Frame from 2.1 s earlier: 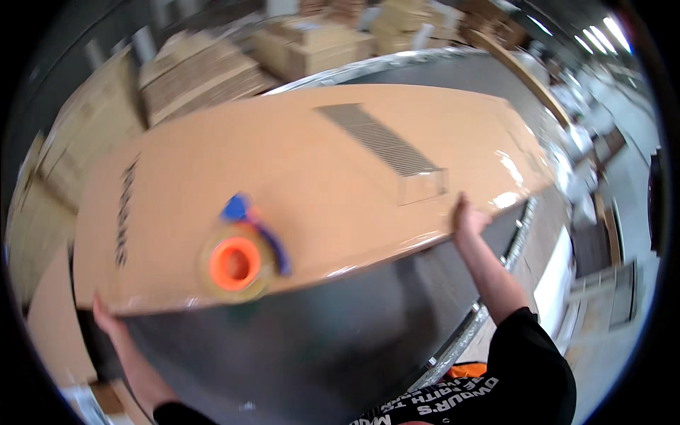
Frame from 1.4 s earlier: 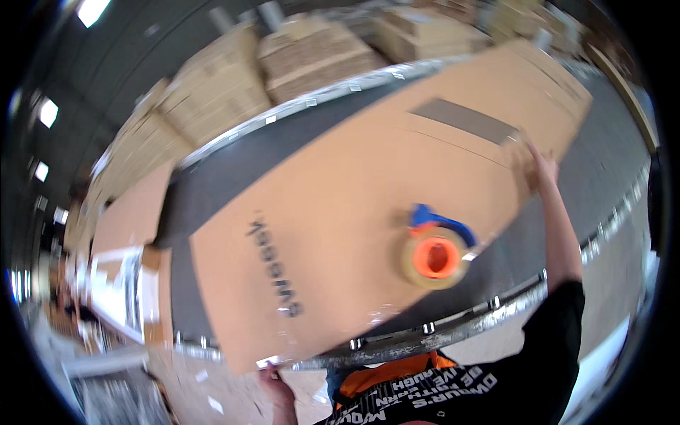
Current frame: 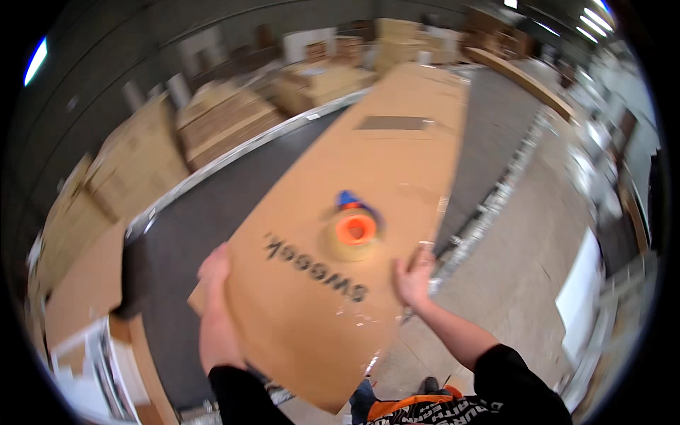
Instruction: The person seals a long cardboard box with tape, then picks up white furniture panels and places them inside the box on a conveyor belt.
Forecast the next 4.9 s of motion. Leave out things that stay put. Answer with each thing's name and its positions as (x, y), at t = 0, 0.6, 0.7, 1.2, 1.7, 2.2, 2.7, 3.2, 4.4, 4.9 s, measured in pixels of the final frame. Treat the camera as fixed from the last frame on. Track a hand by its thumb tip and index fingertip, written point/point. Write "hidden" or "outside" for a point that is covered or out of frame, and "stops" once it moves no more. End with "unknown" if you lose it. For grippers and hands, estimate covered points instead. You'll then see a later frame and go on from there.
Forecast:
long sweeek cardboard box: (377, 165) (406, 163) (396, 161) (411, 159) (437, 131) (447, 120) (473, 118) (474, 118) (443, 119) (449, 125)
blue and orange tape dispenser: (355, 227) (355, 227) (355, 227) (355, 227) (355, 227) (355, 227) (355, 227) (355, 227) (419, 179) (475, 186)
left hand: (226, 244)/(224, 247) (283, 307)/(264, 311) (289, 312)/(269, 316) (272, 328)/(270, 324) (414, 301)/(396, 302) (469, 277)/(446, 280) (497, 260)/(494, 219) (505, 260)/(498, 222) (518, 236)/(513, 205) (516, 235)/(513, 200)
right hand: (400, 262)/(428, 246) (466, 266)/(474, 262) (466, 292)/(478, 285) (478, 325)/(492, 312) (532, 229)/(532, 220) (526, 227)/(524, 208) (526, 221)/(526, 210) (534, 202)/(531, 198) (473, 149)/(466, 136) (515, 164)/(512, 159)

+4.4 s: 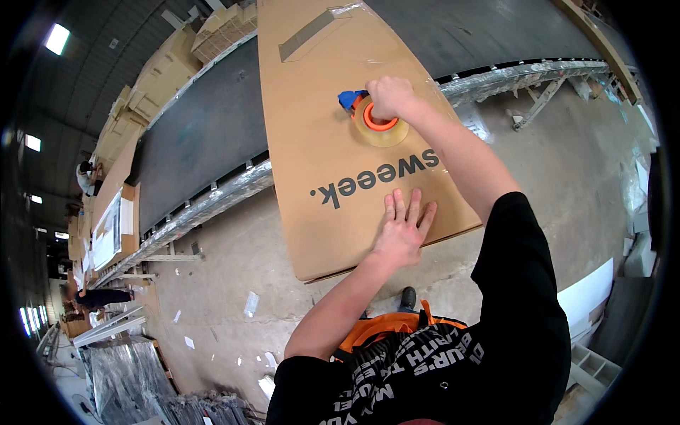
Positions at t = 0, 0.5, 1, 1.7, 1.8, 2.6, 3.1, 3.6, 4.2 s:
long sweeek cardboard box: (329, 69) (335, 78) (340, 80) (348, 83) (346, 82) (328, 87) (324, 90) (345, 83) (381, 62)
blue and orange tape dispenser: (378, 118) (447, 148) (484, 199) (479, 230) (471, 227) (429, 317) (372, 263) (393, 287) (534, 211)
right hand: (381, 108)/(379, 88) (459, 144)/(467, 132) (491, 191)/(491, 169) (477, 255)/(479, 242) (469, 255)/(470, 240) (429, 320)/(436, 302) (370, 265)/(379, 255) (392, 294)/(394, 279) (545, 209)/(539, 204)

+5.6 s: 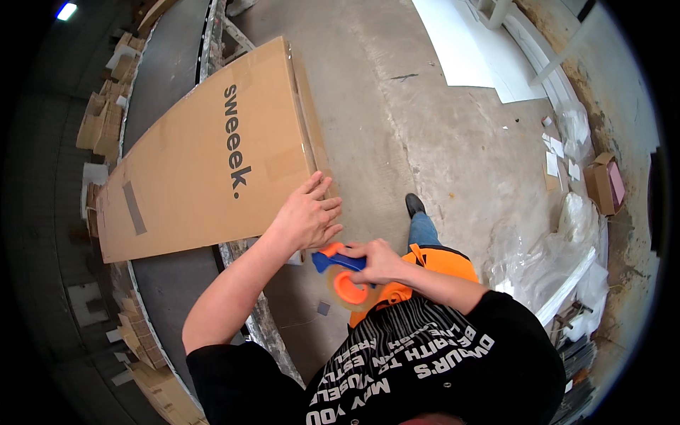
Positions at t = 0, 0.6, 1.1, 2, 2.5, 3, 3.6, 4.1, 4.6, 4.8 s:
long sweeek cardboard box: (165, 186) (165, 178) (169, 172) (156, 147) (162, 118) (160, 97) (152, 106) (148, 118) (141, 145) (136, 143)
blue and orange tape dispenser: (346, 278) (391, 203) (332, 242) (412, 46) outside outside outside outside (263, 16) (255, 10)
left hand: (336, 225)/(336, 209) (326, 224)/(316, 166) (318, 216)/(325, 194) (294, 80)/(284, 64) (302, 64)/(267, 45) (300, 42)/(272, 43) (300, 45)/(292, 47) (293, 61)/(274, 54) (303, 164)/(294, 186) (301, 162)/(297, 181)
right hand: (352, 278)/(340, 252) (372, 204)/(359, 182) (322, 260)/(309, 243) (415, 117)/(405, 100) (375, 54)/(364, 52) (304, 35)/(290, 50) (374, 67)/(339, 79) (326, 4)/(307, 10) (291, 15)/(277, 24) (288, 7)/(271, 17)

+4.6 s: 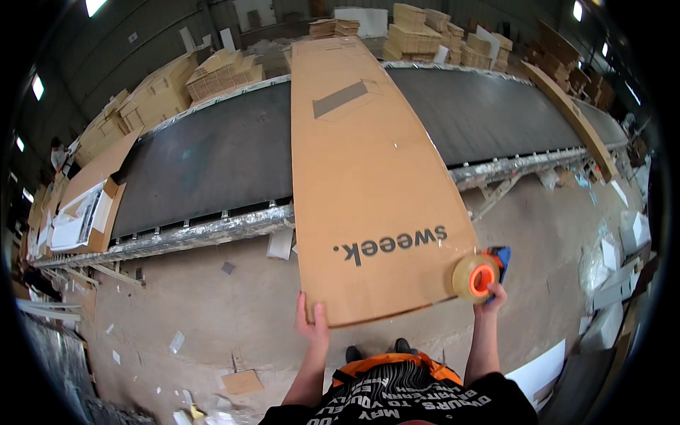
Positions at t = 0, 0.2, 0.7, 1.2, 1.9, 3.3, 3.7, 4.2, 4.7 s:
long sweeek cardboard box: (356, 133) (360, 126) (370, 102) (368, 95) stops
blue and orange tape dispenser: (479, 276) (488, 272) (499, 197) (473, 229) (225, 249) (126, 200) stops
left hand: (322, 307)/(306, 296) (323, 307)/(310, 298) (378, 237)/(359, 234) (325, 327)/(300, 330) (231, 369)/(230, 371) (120, 330)/(124, 334) (98, 354)/(101, 358) (43, 268)/(47, 262) (46, 282)/(46, 278)
right hand: (492, 286)/(488, 268) (500, 286)/(497, 261) (510, 200)/(501, 190) (487, 233)/(478, 208) (241, 240)/(235, 221) (113, 264)/(106, 257) (81, 291)/(79, 292) (92, 308)/(93, 309) (78, 305)/(79, 307)

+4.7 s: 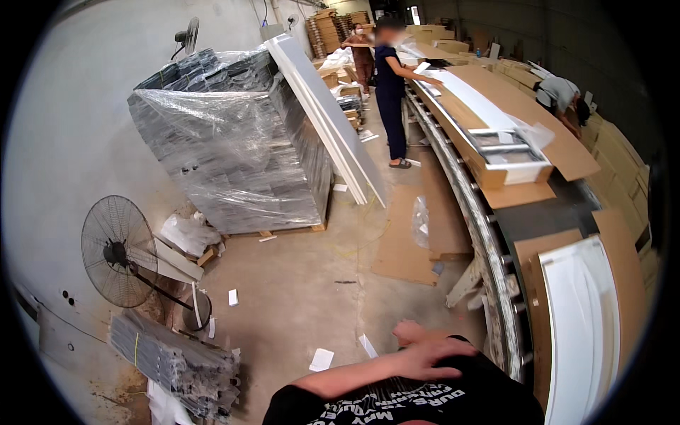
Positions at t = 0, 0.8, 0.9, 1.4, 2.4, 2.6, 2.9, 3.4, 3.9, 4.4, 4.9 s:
long white foam panel: (335, 114) (335, 114) (335, 114) (306, 107) (338, 95) (351, 82) (455, 122) (488, 170) (549, 383) hidden hidden
long white foam panel: (326, 118) (326, 118) (326, 118) (291, 92) (319, 79) (322, 65) (350, 46) (384, 84) (433, 241) outside hidden
left hand: (449, 374)/(464, 352) (316, 220)/(316, 222) (311, 220)/(309, 222) unknown
right hand: (398, 342)/(396, 338) (344, 165)/(352, 148) (330, 143)/(340, 127) (303, 118)/(314, 104) (336, 104)/(343, 95) (340, 91)/(347, 83) (367, 93)/(385, 77) (298, 122)/(345, 104) (237, 253)/(251, 275) outside unknown

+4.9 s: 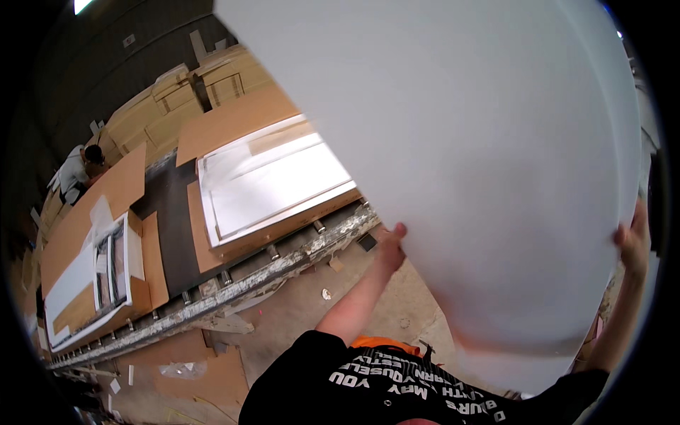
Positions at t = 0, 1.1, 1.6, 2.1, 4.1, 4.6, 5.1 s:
long white foam panel: (622, 138) (385, 18) (343, 104) (341, 122) (300, 159) stops
long white foam panel: (467, 159) (312, 243) (299, 308) (269, 328) (164, 232) (89, 275) (95, 293)
left hand: (398, 225)/(405, 213) (231, 397)/(223, 376) outside unknown
right hand: (615, 235)/(616, 191) (386, 31)/(384, 19) (354, 127)/(334, 121) (362, 163)/(346, 156) (405, 172)/(412, 149) (159, 217)/(165, 199) (156, 238)/(166, 215)

